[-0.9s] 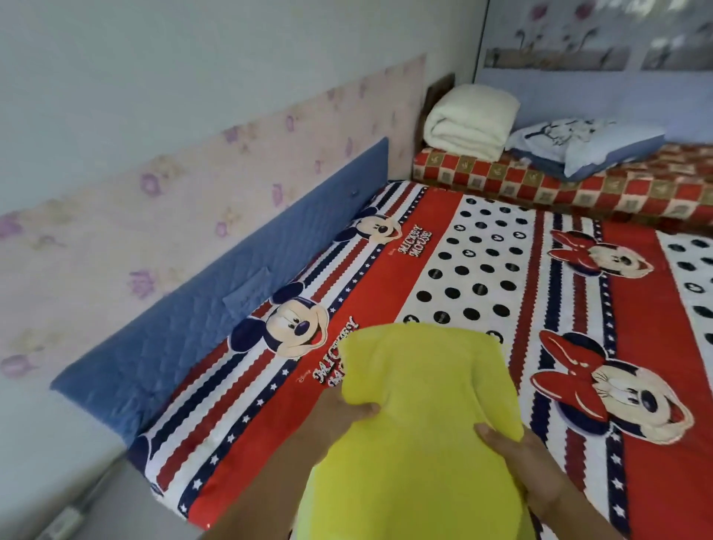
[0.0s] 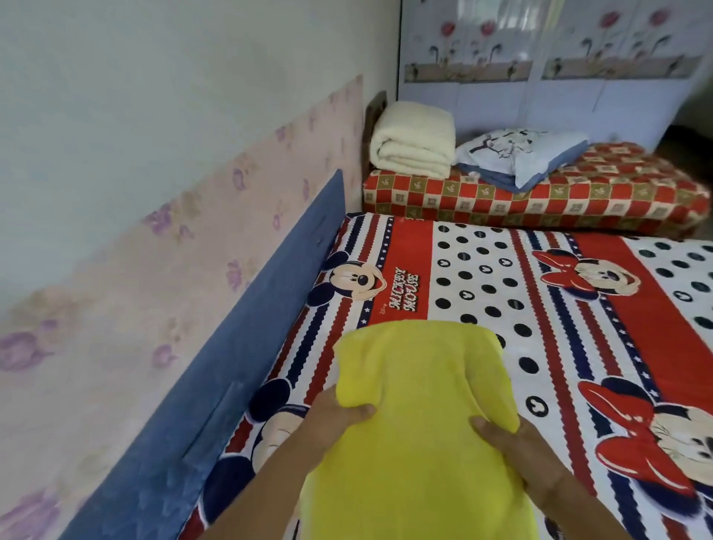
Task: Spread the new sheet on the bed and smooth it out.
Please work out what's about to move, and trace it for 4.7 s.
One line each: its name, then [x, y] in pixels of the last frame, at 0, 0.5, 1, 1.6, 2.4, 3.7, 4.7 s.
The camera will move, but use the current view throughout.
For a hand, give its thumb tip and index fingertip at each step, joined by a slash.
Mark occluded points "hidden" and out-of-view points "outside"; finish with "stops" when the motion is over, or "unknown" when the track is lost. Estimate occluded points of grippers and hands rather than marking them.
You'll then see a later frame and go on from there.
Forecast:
yellow pillow: [418, 440] [398, 378] [391, 303] [392, 301] [390, 319] [375, 294] [375, 294]
left hand: [378, 409]/[371, 389] [355, 320]/[353, 308] [357, 251]/[354, 244] [360, 305]/[336, 297] [347, 342]/[317, 344] outside unknown
right hand: [465, 417]/[469, 411] [416, 324]/[424, 325] [408, 254]/[412, 251] [408, 305]/[431, 299] [411, 355]/[440, 359] outside unknown

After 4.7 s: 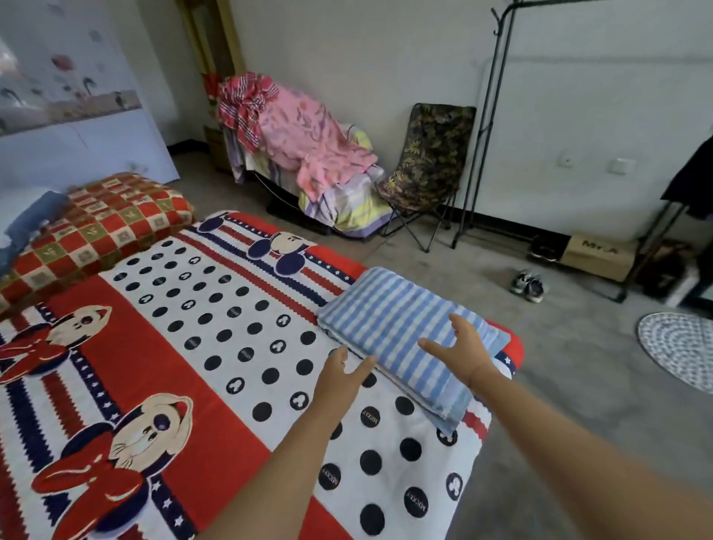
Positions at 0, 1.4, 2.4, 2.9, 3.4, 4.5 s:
blue and white checked pillow: [410, 334] [416, 323] [402, 335] [336, 452] outside outside
left hand: [373, 351]/[347, 341] [398, 317]/[379, 341] [383, 337]/[375, 351] [299, 468]/[280, 494] outside unknown
right hand: [418, 339]/[450, 313] [433, 293]/[434, 293] [410, 299]/[402, 305] [346, 395]/[334, 395] outside/[225, 536] outside

